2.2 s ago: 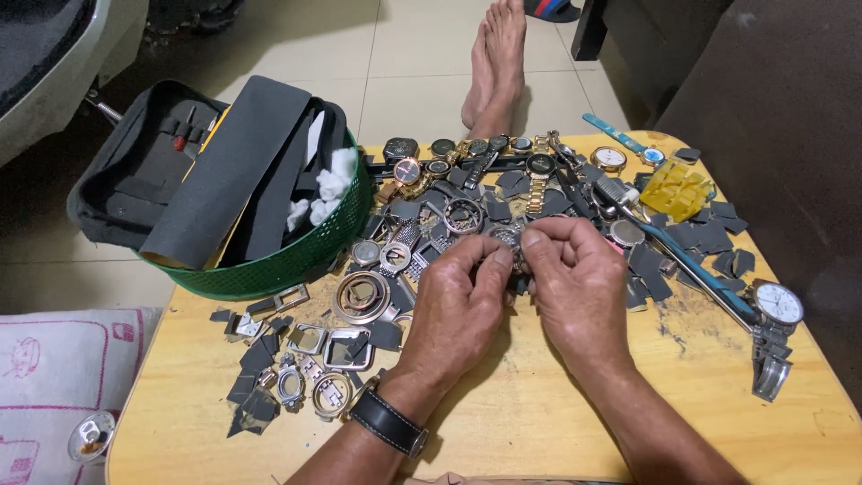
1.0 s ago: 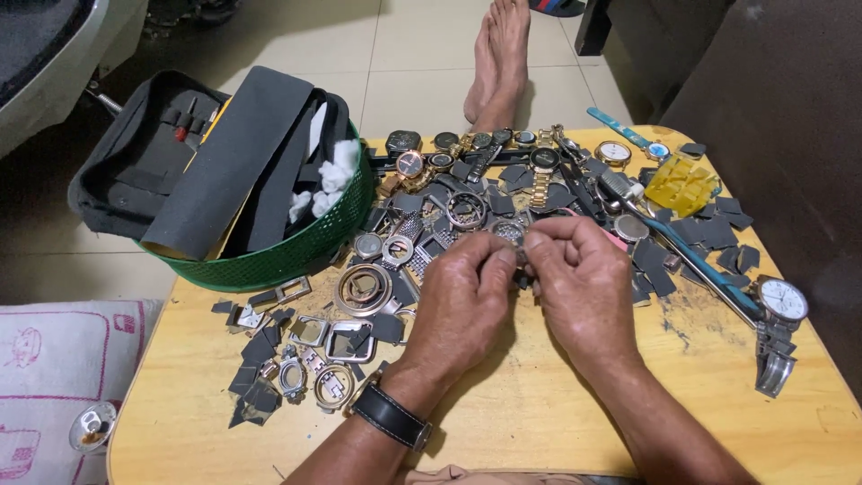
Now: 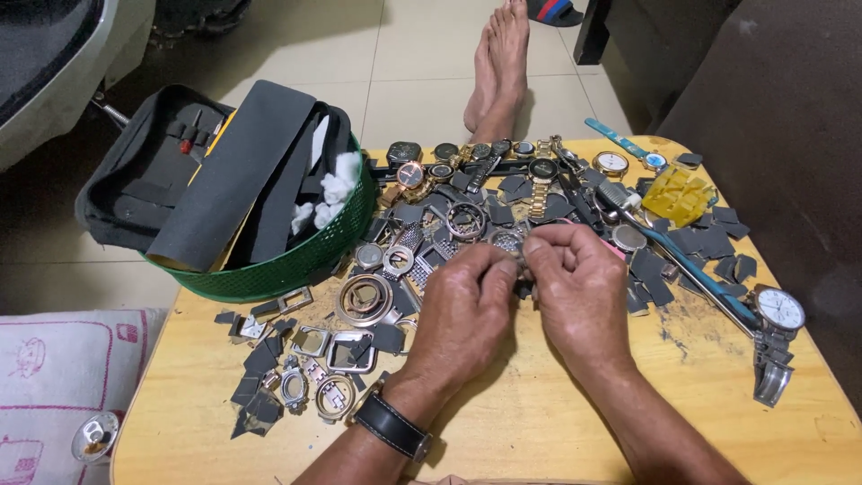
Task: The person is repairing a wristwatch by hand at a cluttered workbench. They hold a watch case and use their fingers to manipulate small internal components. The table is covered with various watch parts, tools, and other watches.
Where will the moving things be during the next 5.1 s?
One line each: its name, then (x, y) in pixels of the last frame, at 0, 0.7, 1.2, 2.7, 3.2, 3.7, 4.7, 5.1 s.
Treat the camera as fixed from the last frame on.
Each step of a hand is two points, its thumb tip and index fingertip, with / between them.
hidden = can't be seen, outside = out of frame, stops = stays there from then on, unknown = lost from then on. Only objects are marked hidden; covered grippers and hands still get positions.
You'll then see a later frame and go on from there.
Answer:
left hand: (499, 269)/(521, 276) (498, 264)/(518, 275) (502, 268)/(522, 279) (503, 268)/(513, 283) (506, 268)/(512, 288) (507, 269)/(510, 293) (492, 264)/(510, 280) (497, 267)/(512, 283)

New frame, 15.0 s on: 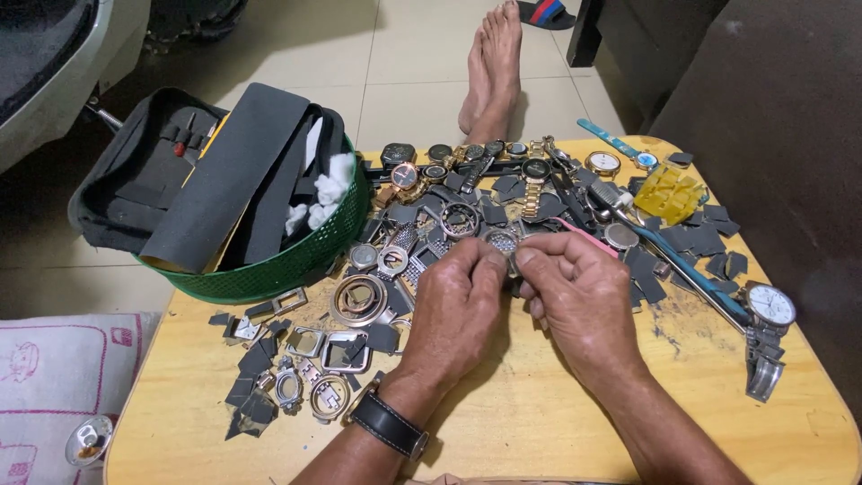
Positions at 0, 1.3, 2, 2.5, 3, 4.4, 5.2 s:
left hand: (490, 263)/(512, 276) (491, 262)/(512, 283) (510, 257)/(513, 287) (502, 258)/(508, 285) (501, 258)/(510, 286) (491, 262)/(511, 282) (496, 264)/(512, 277)
right hand: (523, 253)/(525, 243) (521, 249)/(523, 242) (523, 253)/(509, 262) (520, 257)/(512, 246) (528, 252)/(530, 247) (529, 261)/(527, 244) (527, 260)/(521, 243)

